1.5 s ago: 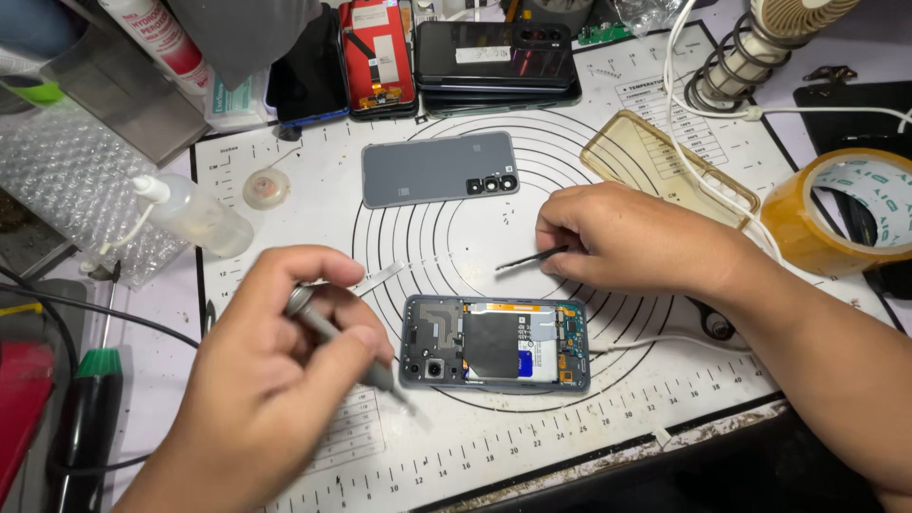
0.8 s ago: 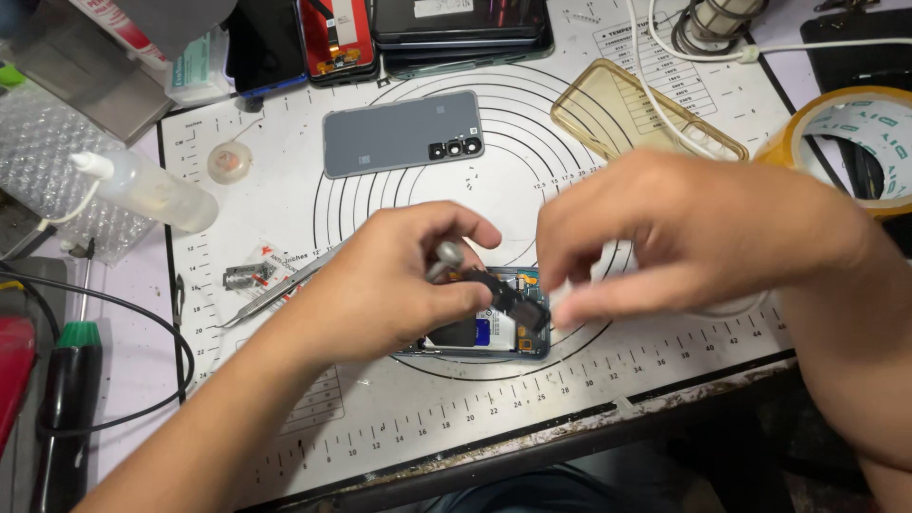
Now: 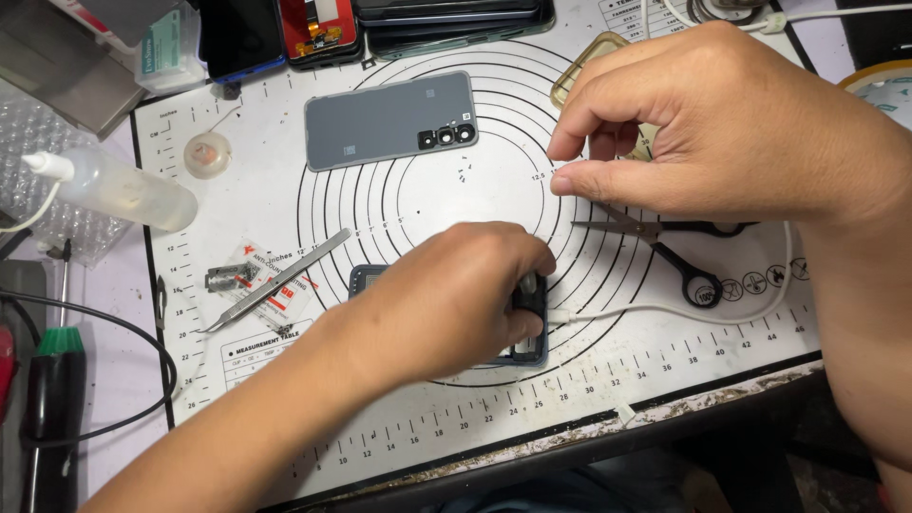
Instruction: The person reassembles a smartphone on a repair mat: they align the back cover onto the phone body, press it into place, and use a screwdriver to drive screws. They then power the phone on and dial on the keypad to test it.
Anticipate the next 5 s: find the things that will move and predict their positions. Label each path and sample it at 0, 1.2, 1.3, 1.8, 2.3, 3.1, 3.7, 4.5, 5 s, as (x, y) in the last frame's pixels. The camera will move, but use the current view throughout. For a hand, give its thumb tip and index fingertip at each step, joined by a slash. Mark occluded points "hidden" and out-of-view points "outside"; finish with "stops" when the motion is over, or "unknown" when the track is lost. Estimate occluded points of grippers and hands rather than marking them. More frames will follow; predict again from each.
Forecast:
silver precision screwdriver: hidden hidden hidden (335, 394) (379, 187) (455, 400) stops
black plastic phone speaker cover: (529, 306) hidden hidden (545, 319) stops
left hand: (530, 332)/(544, 282) (529, 333)/(528, 290) (562, 348)/(543, 271) (368, 405)/(347, 349) (462, 181)/(402, 74) (468, 267)/(464, 269) (480, 325)/(475, 329) (507, 312)/(506, 301) (550, 306)/(519, 315)
right hand: (557, 186)/(565, 161) (503, 172)/(500, 162) (489, 182)/(489, 170) (480, 175)/(494, 165) (539, 199)/(528, 190) (584, 252)/(571, 240) (551, 352)/(562, 272) (557, 349)/(558, 284) (569, 304)/(573, 291)

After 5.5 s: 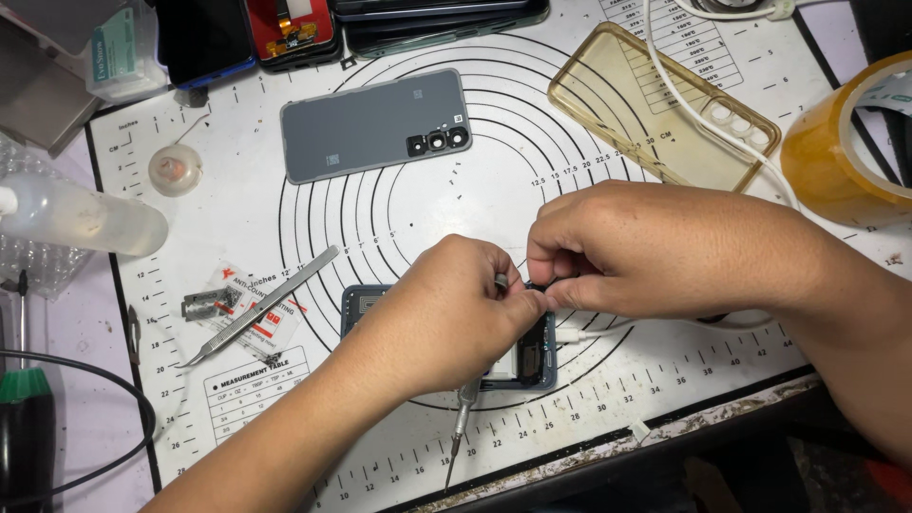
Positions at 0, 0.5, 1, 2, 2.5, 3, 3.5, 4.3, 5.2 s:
silver precision screwdriver: (463, 413) (463, 413) (463, 413) (463, 413) (463, 413) (463, 413) (463, 413) (424, 207) (436, 222)
left hand: (537, 298)/(511, 328) (547, 300)/(512, 333) (557, 325)/(511, 355) (547, 377)/(507, 344) (525, 374)/(502, 366) (511, 371)/(513, 367) (509, 317)/(476, 331) (473, 222)/(421, 167) (465, 241)/(438, 187)
right hand: (539, 315)/(547, 296) (535, 320)/(548, 295) (545, 316)/(551, 297) (576, 184)/(573, 176) (561, 254)/(555, 221) (577, 232)/(590, 199) (584, 233)/(589, 218) (538, 236)/(525, 227) (534, 252)/(538, 241)

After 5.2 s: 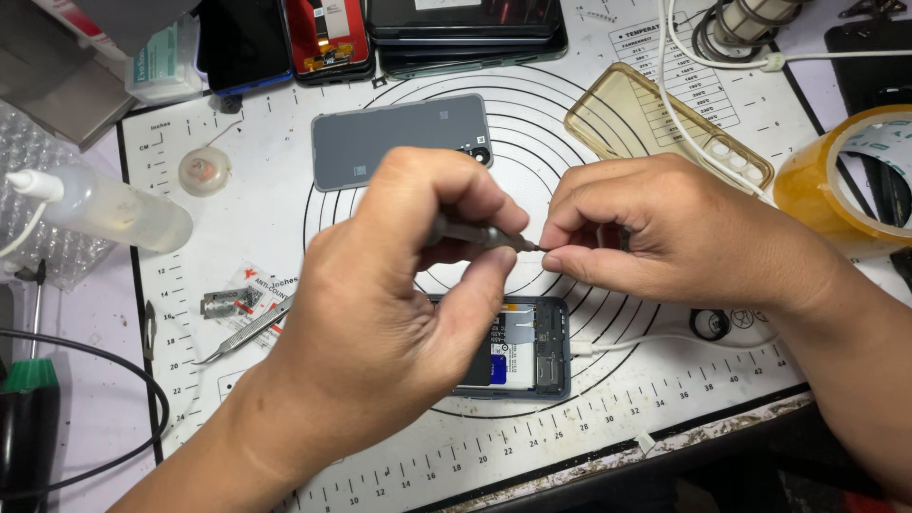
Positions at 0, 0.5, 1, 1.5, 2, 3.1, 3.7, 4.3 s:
left hand: (507, 253)/(493, 202) (515, 251)/(494, 194) (551, 291)/(540, 278) (518, 327)/(554, 328) (577, 311)/(555, 267) (578, 295)/(571, 274) (577, 311)/(565, 282) (425, 213)/(427, 166)
right hand: (553, 269)/(557, 259) (557, 265)/(562, 258) (559, 310)/(550, 298) (564, 325)/(556, 312) (547, 340)/(554, 304) (542, 336)/(559, 320) (549, 340)/(563, 316) (490, 215)/(497, 203)

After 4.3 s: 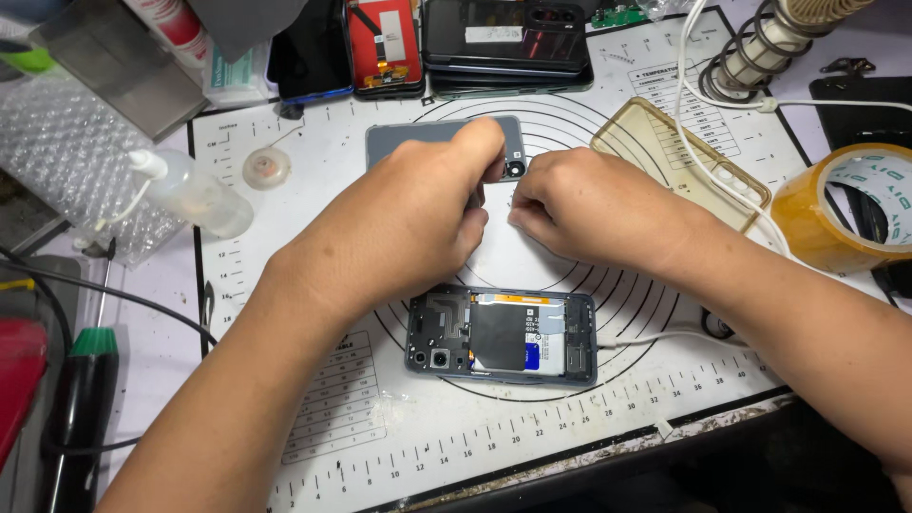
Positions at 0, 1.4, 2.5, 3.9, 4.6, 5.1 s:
left hand: (476, 213)/(482, 171) (559, 196)/(544, 139) (612, 326)/(615, 301) (611, 331)/(638, 303) (642, 350)/(646, 339) (583, 339)/(611, 333)
right hand: (522, 222)/(527, 213) (599, 226)/(583, 198) (600, 278)/(560, 255) (561, 227)/(582, 228) (605, 317)/(606, 304) (591, 320)/(591, 303)

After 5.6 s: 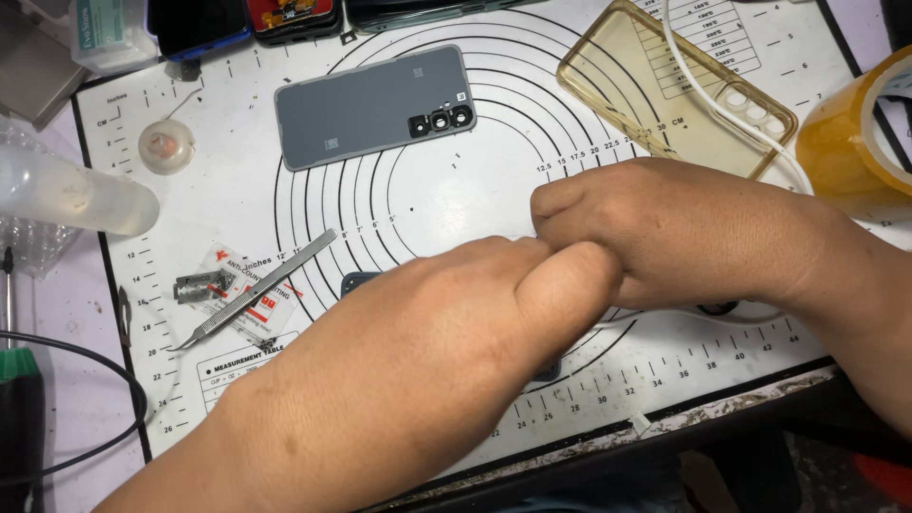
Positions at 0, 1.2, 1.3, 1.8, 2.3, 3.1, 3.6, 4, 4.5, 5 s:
left hand: (547, 333)/(557, 313) (551, 333)/(592, 305) (564, 282)/(575, 279) (591, 334)/(552, 308) (556, 325)/(575, 319) (524, 247)/(509, 230) (506, 266)/(519, 251) (550, 354)/(548, 345) (560, 368)/(551, 365) (535, 396)/(538, 356)
right hand: (563, 288)/(571, 276) (562, 304)/(565, 276) (560, 293)/(566, 279) (558, 290)/(565, 273) (564, 300)/(574, 276) (552, 263)/(537, 246) (540, 274)/(529, 259) (572, 337)/(542, 331) (582, 335)/(554, 334) (524, 188)/(528, 181)

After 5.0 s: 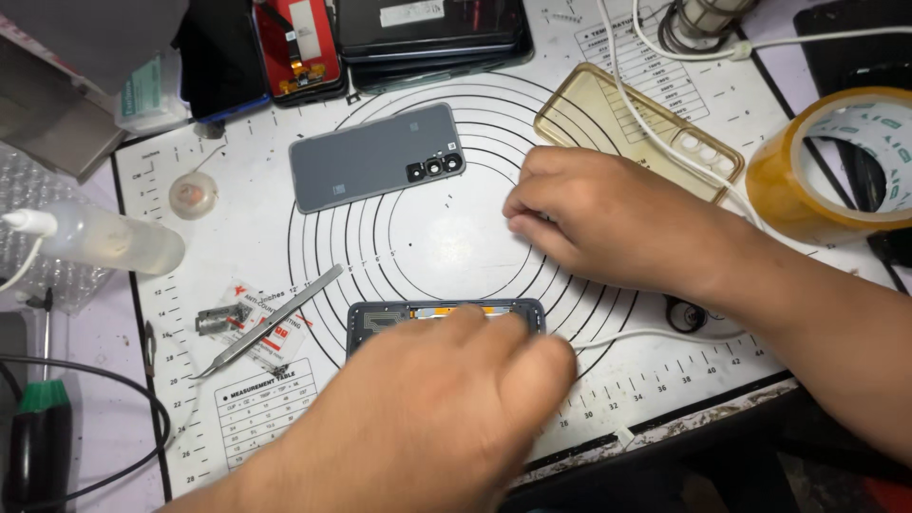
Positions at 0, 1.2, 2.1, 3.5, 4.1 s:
left hand: (522, 410)/(523, 373) (526, 404)/(531, 389) (539, 373)/(527, 381) (550, 377)/(546, 386) (511, 334)/(505, 317)
right hand: (510, 226)/(513, 219) (520, 237)/(523, 243) (521, 317)/(515, 307) (537, 332)/(532, 319) (539, 336)/(528, 321)

